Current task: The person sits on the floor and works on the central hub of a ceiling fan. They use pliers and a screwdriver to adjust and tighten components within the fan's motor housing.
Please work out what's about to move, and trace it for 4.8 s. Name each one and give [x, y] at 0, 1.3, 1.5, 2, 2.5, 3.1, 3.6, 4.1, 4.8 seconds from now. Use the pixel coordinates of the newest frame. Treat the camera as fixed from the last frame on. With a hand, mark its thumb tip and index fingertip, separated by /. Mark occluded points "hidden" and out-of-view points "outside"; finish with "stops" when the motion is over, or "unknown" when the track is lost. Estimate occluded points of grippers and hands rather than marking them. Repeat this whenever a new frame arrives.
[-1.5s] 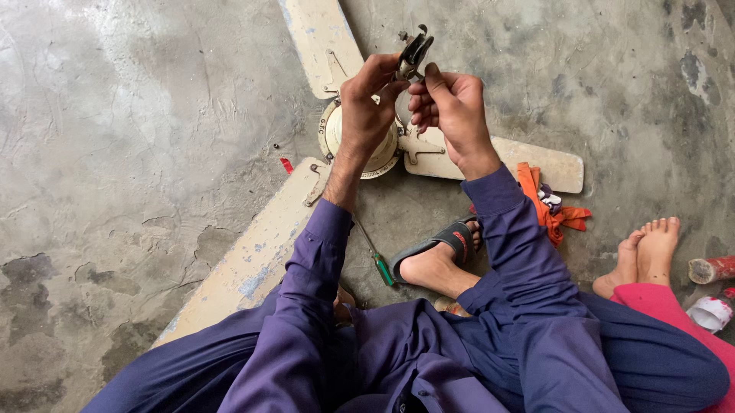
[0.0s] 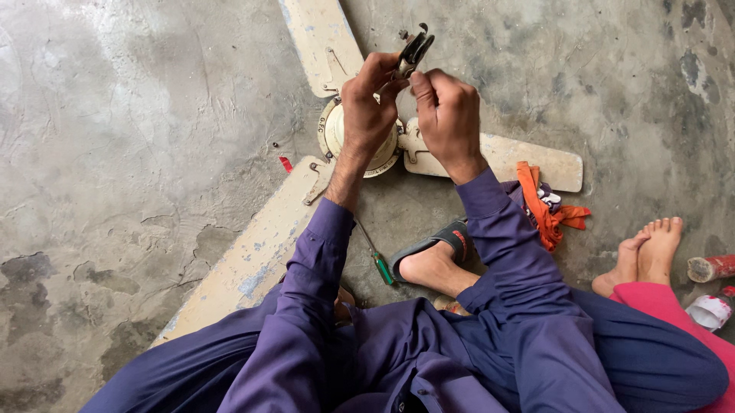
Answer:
right hand: [412, 71]/[417, 91] [406, 82]/[426, 71] [397, 93]/[425, 65] [409, 75]/[422, 77] [414, 75]/[420, 87] [410, 82]/[428, 80] [430, 73]/[411, 102] [422, 71]/[414, 109] [431, 65]/[412, 102]

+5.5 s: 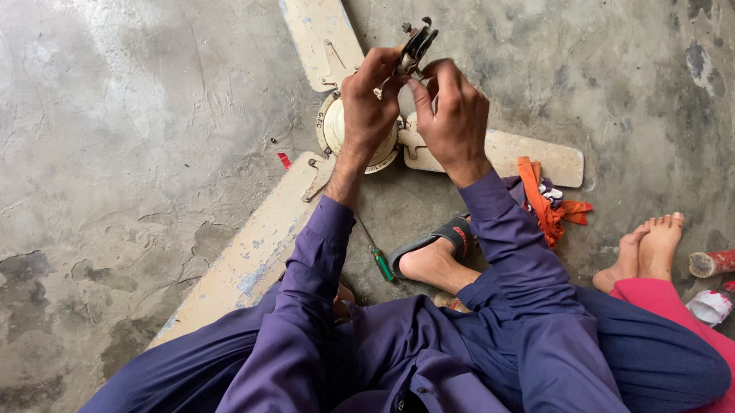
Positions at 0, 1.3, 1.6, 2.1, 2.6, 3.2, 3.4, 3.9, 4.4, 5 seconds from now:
right hand: [416, 81]/[427, 79] [418, 73]/[403, 103] [417, 77]/[406, 101] [412, 73]/[419, 82] [411, 77]/[424, 75] [415, 79]/[421, 76] [424, 76]/[432, 60] [415, 68]/[428, 68] [397, 86]/[427, 66] [405, 70]/[434, 82]

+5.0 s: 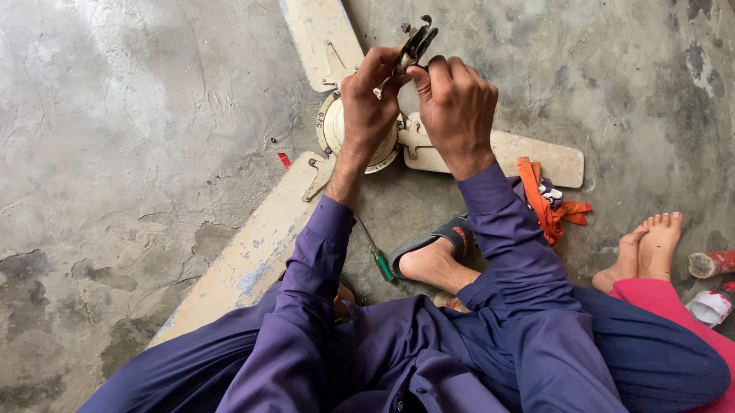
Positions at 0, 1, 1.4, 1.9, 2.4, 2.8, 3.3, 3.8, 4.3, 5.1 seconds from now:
right hand: [406, 70]/[435, 81] [401, 87]/[430, 71] [407, 80]/[429, 68] [422, 79]/[429, 69] [419, 70]/[430, 70] [414, 68]/[430, 75] [417, 74]/[427, 64] [414, 71]/[429, 74] [414, 71]/[430, 68] [408, 72]/[434, 88]

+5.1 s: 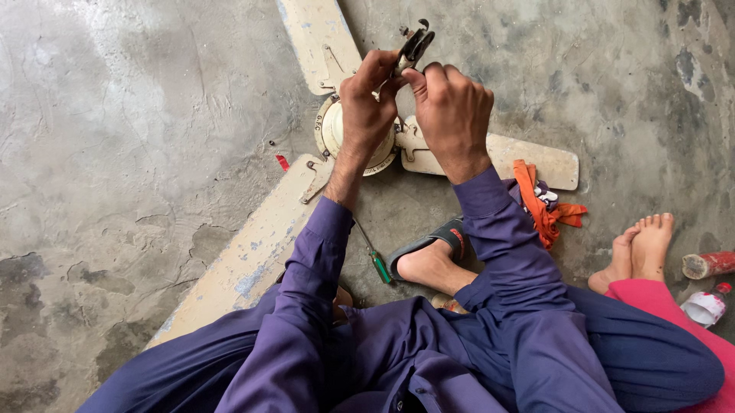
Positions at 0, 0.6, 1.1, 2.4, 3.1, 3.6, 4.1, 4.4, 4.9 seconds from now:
right hand: [404, 74]/[430, 89] [406, 77]/[426, 73] [415, 79]/[427, 72] [405, 80]/[422, 80] [411, 74]/[424, 82] [411, 80]/[427, 77] [398, 91]/[426, 72] [418, 76]/[419, 87] [421, 81]/[425, 78]

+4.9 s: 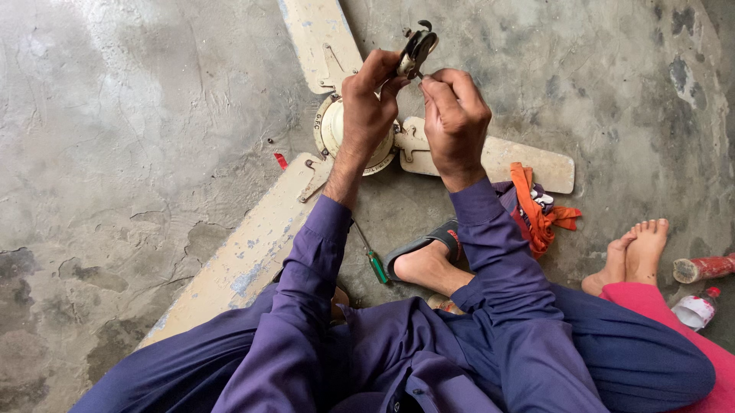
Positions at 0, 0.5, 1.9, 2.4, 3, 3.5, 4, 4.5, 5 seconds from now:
right hand: [424, 83]/[428, 80] [430, 72]/[416, 90] [419, 83]/[425, 67] [418, 63]/[422, 85] [418, 76]/[424, 80] [413, 81]/[429, 73] [421, 64]/[425, 88] [407, 85]/[426, 84] [409, 79]/[422, 86]

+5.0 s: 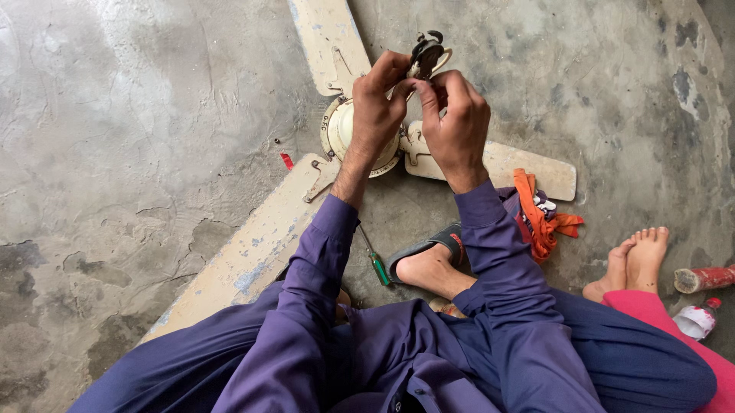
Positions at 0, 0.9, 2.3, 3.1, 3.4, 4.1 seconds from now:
right hand: [419, 80]/[431, 88] [421, 79]/[419, 99] [441, 69]/[425, 98] [440, 71]/[423, 100] [433, 74]/[416, 105] [426, 83]/[433, 89]

